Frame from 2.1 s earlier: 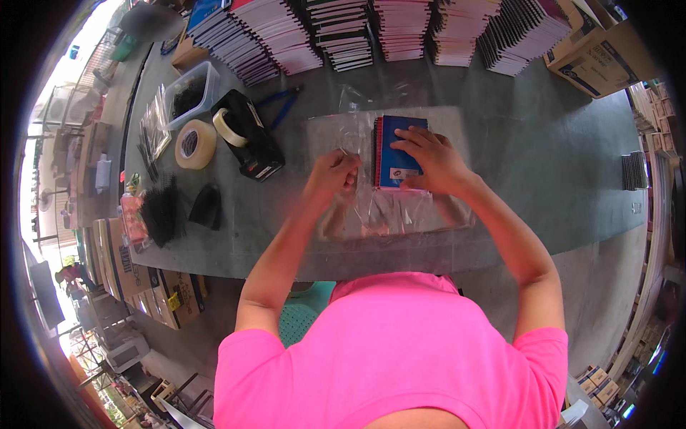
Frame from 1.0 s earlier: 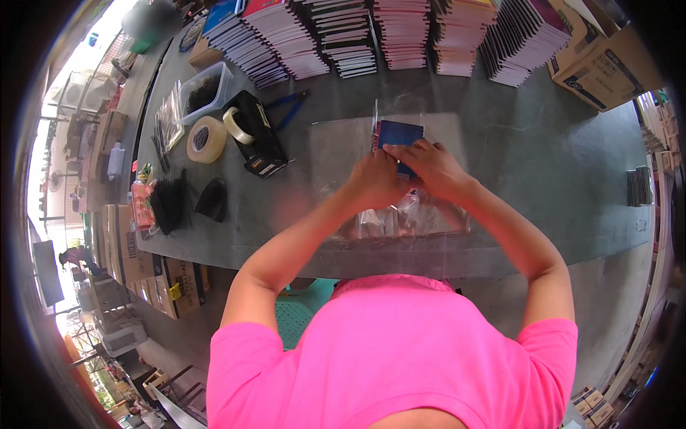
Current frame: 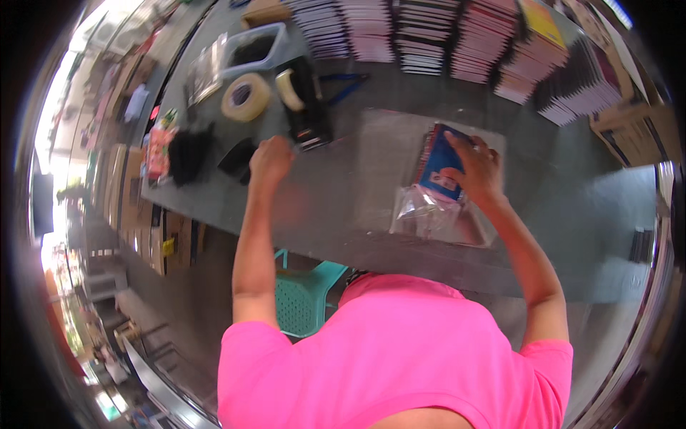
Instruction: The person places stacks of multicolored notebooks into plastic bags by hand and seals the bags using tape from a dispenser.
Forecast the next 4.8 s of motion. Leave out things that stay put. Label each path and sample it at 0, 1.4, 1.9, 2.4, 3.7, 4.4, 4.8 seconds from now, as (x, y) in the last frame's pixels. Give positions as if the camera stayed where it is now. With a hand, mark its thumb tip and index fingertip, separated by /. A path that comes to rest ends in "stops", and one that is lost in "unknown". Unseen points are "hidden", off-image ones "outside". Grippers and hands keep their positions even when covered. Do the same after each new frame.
stack of spiral notebooks: (443, 161) (451, 154) (451, 154) (455, 151) (448, 160) (454, 162) (447, 165)
clear plastic wrapper: (437, 177) (449, 158) (455, 153) (455, 151) (448, 160) (454, 162) (447, 165)
left hand: (292, 153)/(282, 154) (449, 187)/(441, 132) (442, 220)/(471, 198) (431, 171)/(449, 161) (423, 180)/(439, 166) (303, 145)/(309, 155) (392, 159)/(395, 175)
right hand: (447, 175)/(450, 133) (447, 162)/(462, 138) (460, 187)/(462, 167) (456, 183)/(460, 162) (455, 188)/(449, 172) (458, 177)/(457, 168) (448, 171)/(454, 142)

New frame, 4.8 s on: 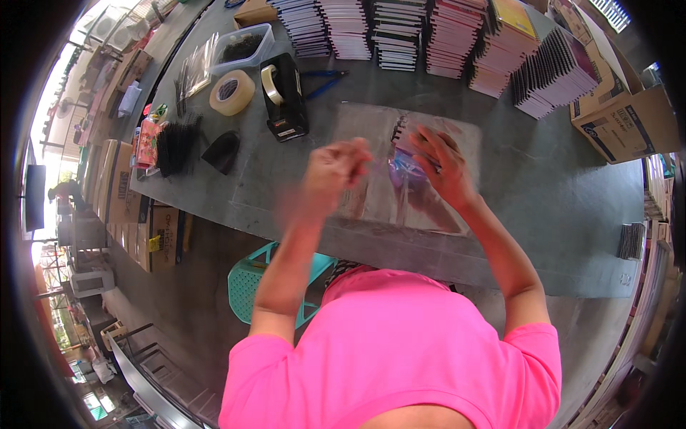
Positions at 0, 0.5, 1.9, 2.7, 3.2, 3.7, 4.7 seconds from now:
left hand: (360, 143)/(364, 160) (401, 163)/(386, 171) (396, 100)/(397, 112) (428, 183)/(425, 153) (400, 136)/(405, 132) (394, 119)/(411, 114) (399, 153)/(418, 115)
right hand: (418, 158)/(422, 127) (415, 165)/(418, 128) (462, 128)/(438, 125) (457, 177)/(464, 168) (420, 177)/(419, 153) (420, 178)/(416, 158) (421, 174)/(423, 158)

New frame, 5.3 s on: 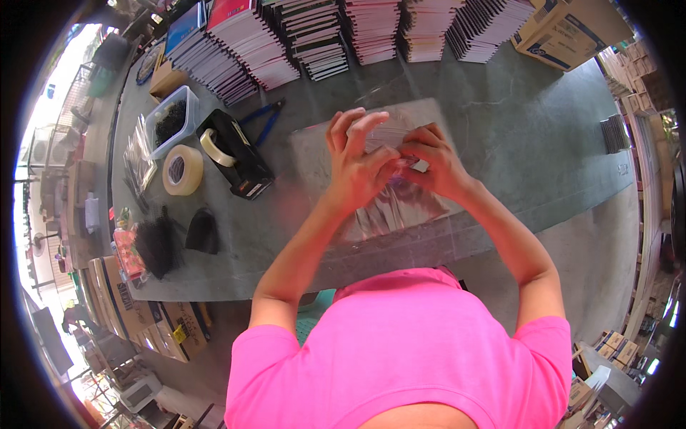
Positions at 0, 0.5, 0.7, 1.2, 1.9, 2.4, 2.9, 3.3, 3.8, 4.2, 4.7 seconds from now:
stack of spiral notebooks: (390, 153) (384, 150) (383, 153) (383, 161) (383, 157) (382, 157) (379, 160) (375, 157) (376, 152) (394, 148) (378, 158)
clear plastic wrapper: (390, 153) (384, 150) (383, 150) (383, 161) (383, 157) (382, 157) (379, 160) (375, 157) (376, 152) (394, 148) (378, 158)
left hand: (393, 164)/(396, 149) (376, 155)/(371, 127) (372, 147)/(377, 136) (374, 165)/(370, 156) (367, 185)/(379, 163) (231, 175)/(224, 179) (243, 204)/(246, 209) (372, 166)/(381, 180) (224, 186)/(221, 193) (237, 174)/(245, 175) (362, 151)/(343, 160)
right hand: (404, 171)/(397, 154) (393, 151)/(400, 128) (397, 156)/(393, 134) (389, 157)/(388, 152) (408, 181)/(394, 154) (390, 166)/(372, 148) (392, 162)/(371, 148) (389, 167)/(371, 142) (377, 155)/(370, 118) (388, 150)/(381, 126) (382, 132)/(372, 133)

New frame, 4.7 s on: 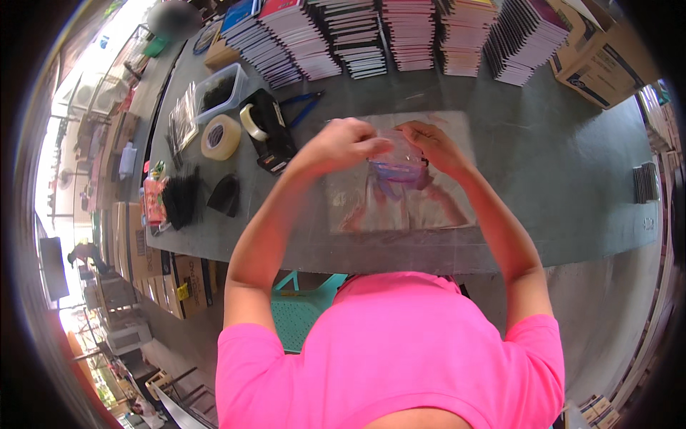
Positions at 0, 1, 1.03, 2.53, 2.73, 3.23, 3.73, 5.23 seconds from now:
stack of spiral notebooks: (398, 159) (544, 212) (543, 205) (642, 182) stops
clear plastic wrapper: (398, 159) (544, 212) (543, 205) (642, 182) stops
blue spiral notebook: hidden (242, 10) (242, 10) (242, 10) (242, 10) (238, 15) (306, 96) hidden
pink spiral notebook: hidden outside outside outside outside outside outside (360, 125)
left hand: (378, 146)/(361, 152) (516, 271)/(542, 256) (510, 275)/(534, 262) (558, 248)/(558, 241) (541, 206)/(543, 199) (234, 38)/(236, 26) (258, 29)/(249, 13) (364, 53)/(357, 31)
right hand: (403, 134)/(396, 134) (547, 209)/(562, 190) (534, 216)/(555, 194) (613, 171)/(630, 163) (557, 154)/(573, 143) (456, 121)/(452, 113) (309, 84)/(306, 87) (389, 88)/(377, 87)

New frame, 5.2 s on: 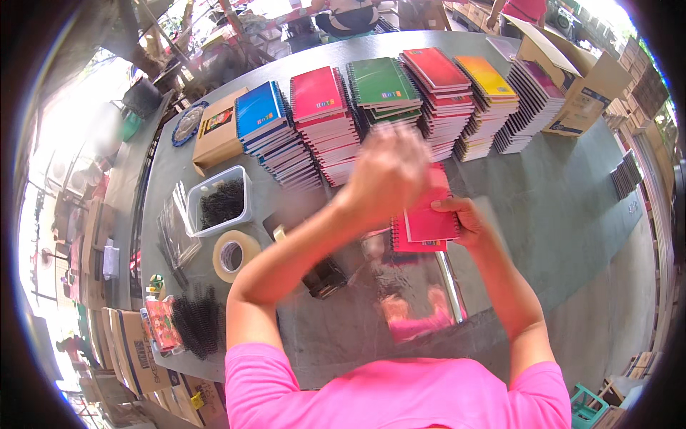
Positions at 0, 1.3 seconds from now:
pink spiral notebook: (413, 238) (472, 233)
pink spiral notebook: (431, 206) (478, 195)
green spiral notebook: (379, 82) (502, 261)
left hand: (426, 170)/(415, 144) (438, 95)/(430, 80)
right hand: (438, 197)/(420, 195) (509, 221)/(492, 216)

